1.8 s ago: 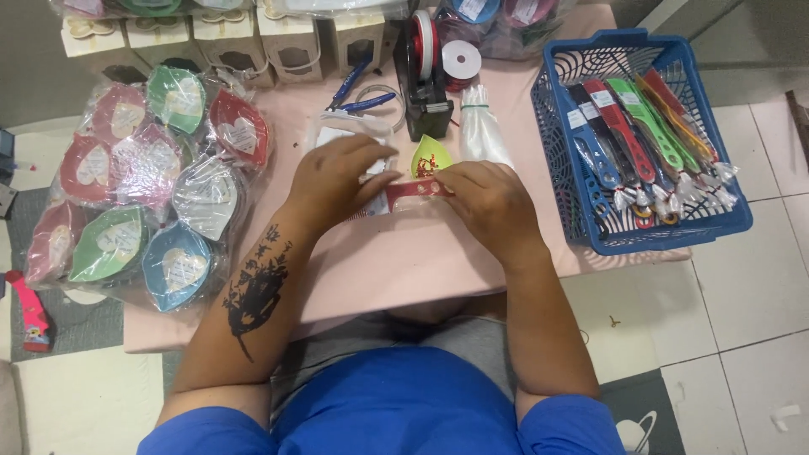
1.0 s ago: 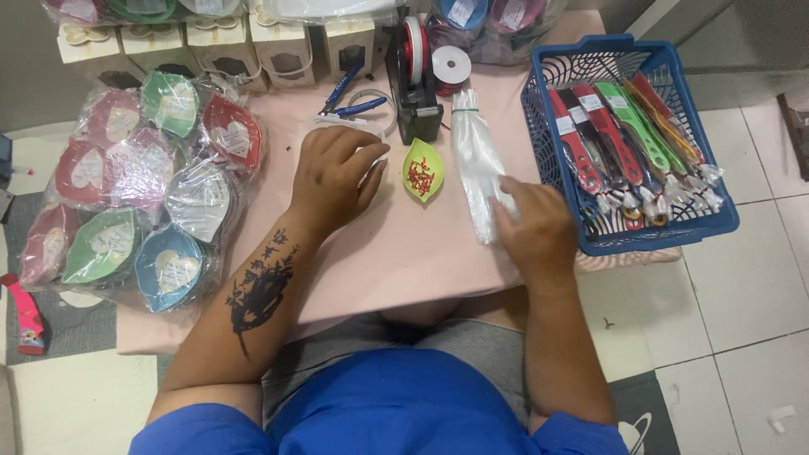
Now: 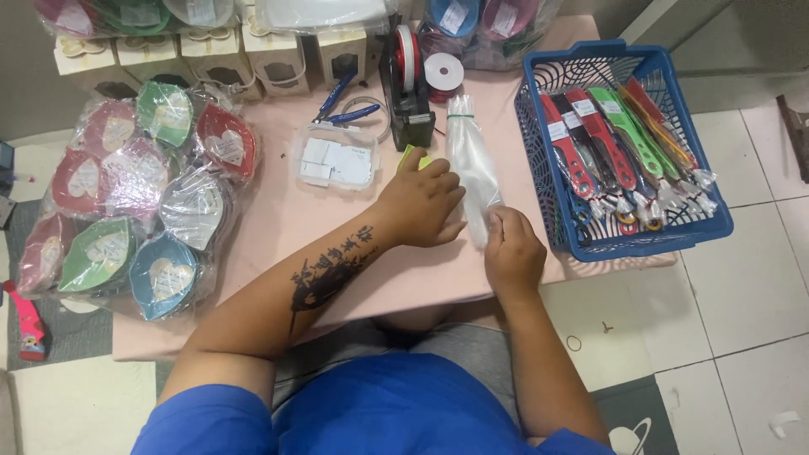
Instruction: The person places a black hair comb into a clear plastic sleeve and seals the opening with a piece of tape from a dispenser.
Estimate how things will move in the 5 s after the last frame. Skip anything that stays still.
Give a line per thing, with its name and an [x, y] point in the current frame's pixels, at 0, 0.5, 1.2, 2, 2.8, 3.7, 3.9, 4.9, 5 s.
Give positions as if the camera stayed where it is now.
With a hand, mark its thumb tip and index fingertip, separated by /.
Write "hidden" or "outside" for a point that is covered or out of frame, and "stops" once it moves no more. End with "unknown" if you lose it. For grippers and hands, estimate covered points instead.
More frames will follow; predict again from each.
clear plastic sleeve: hidden [477, 171] [435, 124] [398, 159] [432, 126] [364, 99] [341, 102] [272, 115] [273, 115]
black hair comb: hidden hidden hidden hidden hidden [414, 108] [397, 112] [385, 144] [385, 144]
left hand: [461, 222]/[454, 197] [473, 178]/[461, 158] [402, 127]/[436, 125] [398, 173]/[388, 158] [421, 194]/[414, 148] [365, 143]/[341, 124] [362, 146]/[345, 132] [272, 112]/[295, 124] [272, 112]/[296, 121]
right hand: [495, 215]/[494, 214] [482, 223]/[478, 226] [599, 191]/[593, 180] [558, 188]/[560, 192] [565, 213]/[571, 195] [390, 158]/[393, 157] [382, 155]/[384, 156] [402, 129]/[405, 140] [400, 129]/[406, 141]

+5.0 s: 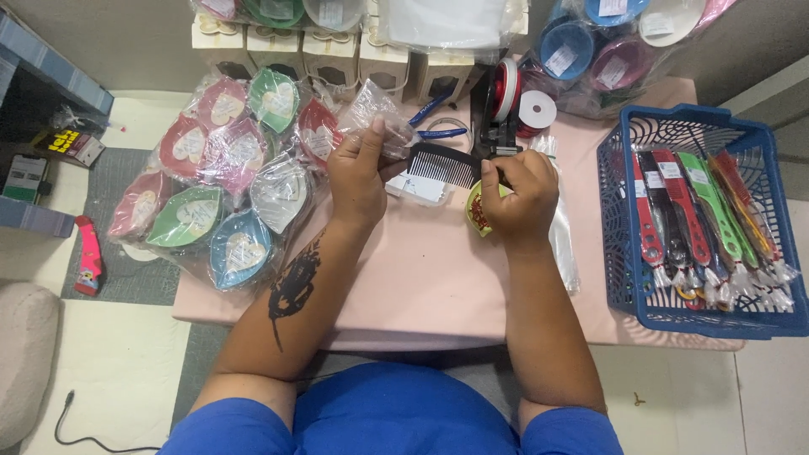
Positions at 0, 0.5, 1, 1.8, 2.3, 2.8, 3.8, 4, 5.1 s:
clear plastic sleeve: [375, 123] [390, 128] [406, 130] [406, 132] [424, 147] [451, 132] [452, 141] [444, 143] [403, 117]
black hair comb: [470, 169] [475, 161] [462, 164] [455, 138] [427, 151] [459, 137] [445, 142] [434, 144] [386, 123]
left hand: [376, 119]/[393, 132] [406, 135]/[414, 152] [432, 146]/[433, 157] [387, 132]/[396, 120] [426, 147]/[434, 132] [379, 130]/[393, 118] [386, 130]/[401, 118] [396, 134]/[408, 122] [339, 108]/[349, 115]
right hand: [489, 158]/[491, 171] [502, 156]/[502, 170] [479, 163]/[477, 168] [525, 149]/[512, 138] [490, 160]/[485, 132] [523, 145]/[549, 138] [512, 151]/[523, 141] [509, 153]/[510, 142] [439, 181]/[433, 171]

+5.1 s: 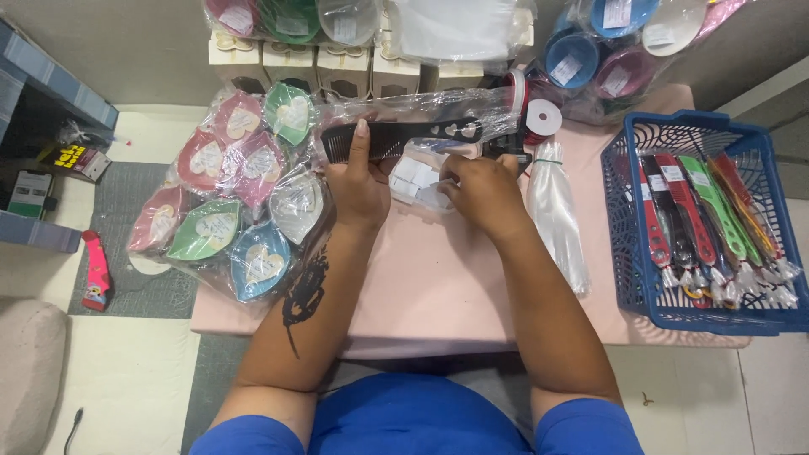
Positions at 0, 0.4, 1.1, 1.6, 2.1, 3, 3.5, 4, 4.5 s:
clear plastic sleeve: [420, 129] [420, 137] [446, 150] [442, 152] [440, 154] [454, 131] [518, 143] [542, 145] [533, 147]
black hair comb: [403, 135] [410, 141] [424, 153] [425, 155] [427, 155] [428, 141] [496, 155] [521, 159] [512, 161]
small white paper label: hidden [527, 187] [541, 148] [521, 153] [512, 161] [487, 132] [545, 142] [548, 143] [524, 158]
left hand: [358, 121]/[367, 127] [364, 125]/[379, 123] [376, 137]/[395, 129] [381, 141]/[397, 131] [381, 139]/[396, 132] [383, 136]/[396, 125] [424, 152]/[421, 143] [452, 178]/[457, 169] [441, 165]/[447, 163]
right hand: [450, 189]/[445, 180] [487, 176]/[484, 170] [549, 150]/[559, 143] [532, 151]/[538, 150] [525, 157]/[530, 153] [527, 160]/[558, 131] [582, 151]/[582, 142] [571, 153]/[549, 156] [548, 151]/[545, 151]

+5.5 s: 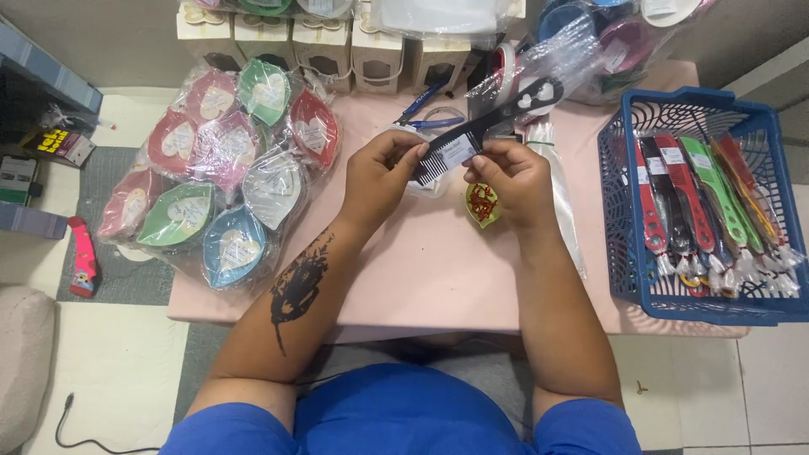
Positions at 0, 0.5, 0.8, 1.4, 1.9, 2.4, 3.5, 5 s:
clear plastic sleeve: [506, 107] [509, 100] [517, 113] [521, 112] [520, 130] [521, 136] [513, 145] [506, 143]
black hair comb: [488, 126] [491, 124] [495, 131] [495, 128] [497, 139] [499, 141] [497, 148] [487, 157]
small white paper label: [458, 150] [457, 154] [458, 160] [457, 159] [458, 162] [458, 161] [456, 162] [450, 180]
left hand: [422, 147]/[426, 142] [435, 156]/[437, 144] [435, 157]/[438, 143] [442, 169]/[443, 147] [443, 172]/[448, 150] [442, 168]/[448, 146] [445, 177]/[449, 152] [434, 165]/[442, 164]

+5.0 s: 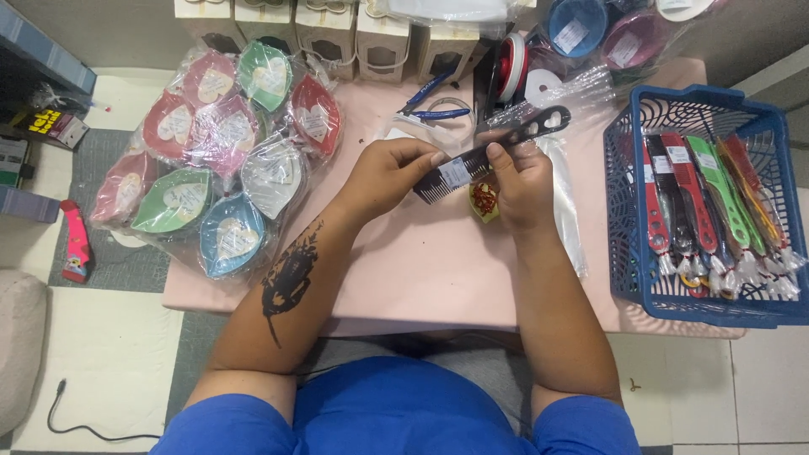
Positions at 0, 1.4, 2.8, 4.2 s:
clear plastic sleeve: [513, 136] [511, 135] [510, 124] [411, 96]
black hair comb: [493, 150] [494, 153] [490, 135] [419, 112]
left hand: [439, 157]/[446, 156] [442, 181]/[448, 172] [451, 172]/[448, 168] [430, 145]/[429, 147]
right hand: [491, 143]/[481, 139] [490, 145]/[482, 139] [475, 161]/[461, 158] [486, 148]/[481, 136]

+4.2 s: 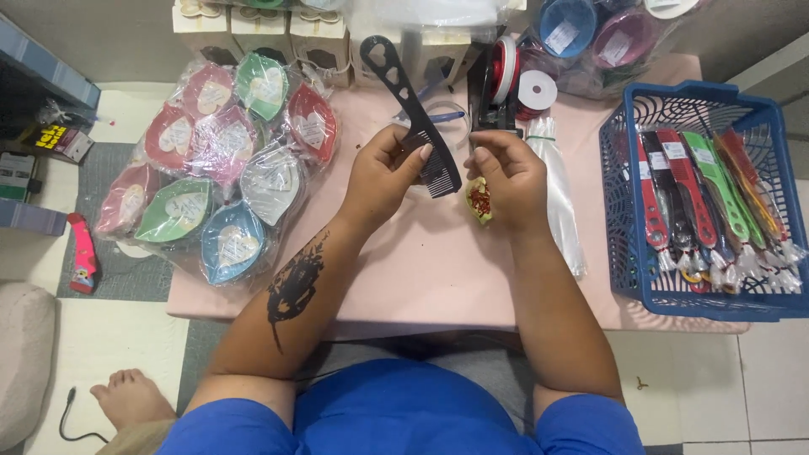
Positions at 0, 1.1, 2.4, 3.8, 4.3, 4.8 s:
clear plastic sleeve: [404, 101] [401, 98] [333, 80] [370, 84] [379, 88] [387, 95]
black hair comb: [413, 116] [413, 115] [352, 90] [383, 96] [392, 100] [400, 111]
left hand: [424, 148]/[424, 150] [424, 143]/[424, 145] [371, 113]/[372, 114] [400, 127]/[398, 127] [405, 131]/[403, 130] [415, 139]/[417, 138]
right hand: [480, 150]/[475, 138] [465, 228]/[461, 226] [664, 229]/[646, 225] [614, 363]/[604, 355] [570, 382]/[564, 355] [502, 213]/[521, 170]

